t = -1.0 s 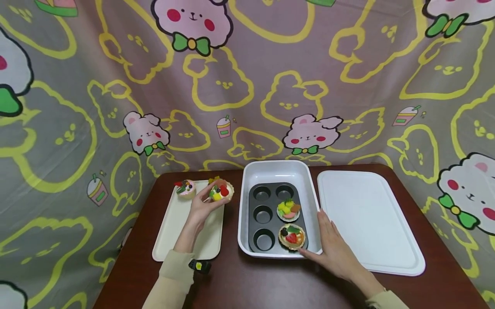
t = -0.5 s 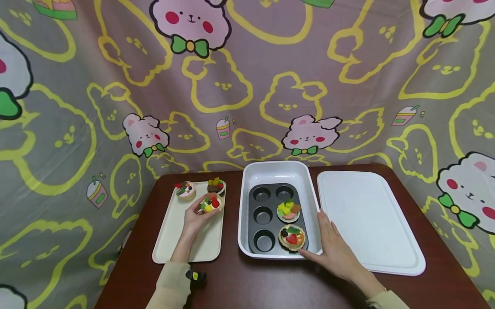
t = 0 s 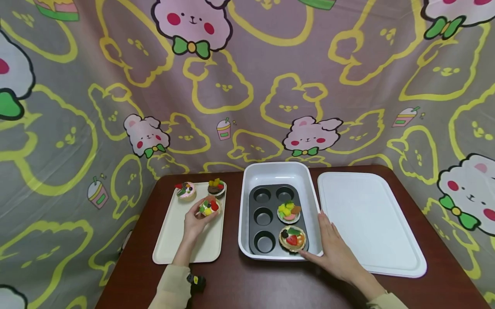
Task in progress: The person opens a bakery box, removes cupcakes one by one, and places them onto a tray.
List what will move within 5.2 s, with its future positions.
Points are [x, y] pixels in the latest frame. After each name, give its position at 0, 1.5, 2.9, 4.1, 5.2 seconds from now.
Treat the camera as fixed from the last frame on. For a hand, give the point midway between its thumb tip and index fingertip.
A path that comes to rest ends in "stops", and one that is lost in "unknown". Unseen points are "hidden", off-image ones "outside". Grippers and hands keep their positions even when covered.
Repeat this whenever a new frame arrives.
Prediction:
left hand: [210, 206] [205, 209] [270, 205] [293, 207] [291, 216]

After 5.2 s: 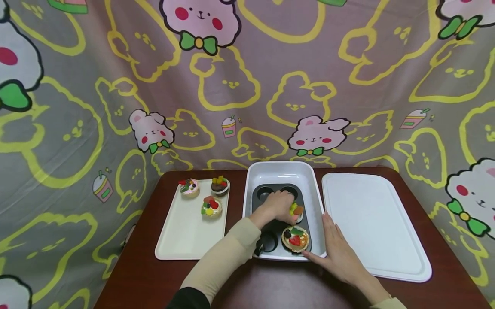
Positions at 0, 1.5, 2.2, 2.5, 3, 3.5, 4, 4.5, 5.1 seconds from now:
cupcake with yellow, green and pink toppings: [295, 212] [291, 198] [254, 202] [232, 205] [195, 206] [178, 211] [181, 210] stops
left hand: [295, 216] [292, 198] [254, 201] [232, 203] [194, 204] [177, 210] stops

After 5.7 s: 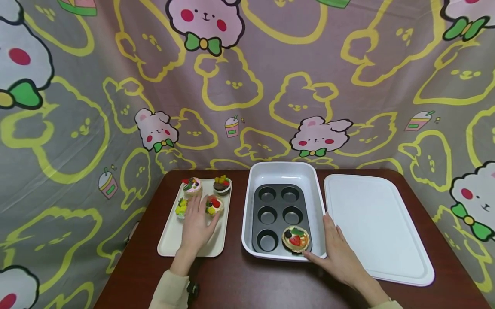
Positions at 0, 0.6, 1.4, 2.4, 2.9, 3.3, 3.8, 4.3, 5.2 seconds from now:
tart cupcake with strawberry, blackberry and green leaf: [295, 239] [295, 239] [295, 239] [294, 240] [294, 236] [292, 233] [274, 220] [242, 217] [211, 229]
left hand: [213, 205] [272, 228] [295, 239] [297, 242] [296, 239] [293, 233] [278, 221] [246, 215] [212, 228]

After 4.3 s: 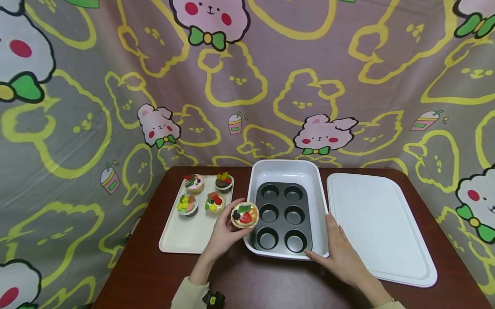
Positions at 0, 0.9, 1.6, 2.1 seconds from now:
tart cupcake with strawberry, blackberry and green leaf: [244, 215] [213, 226] [210, 228] [212, 232]
left hand: [248, 213] [213, 225] [212, 228] [214, 232]

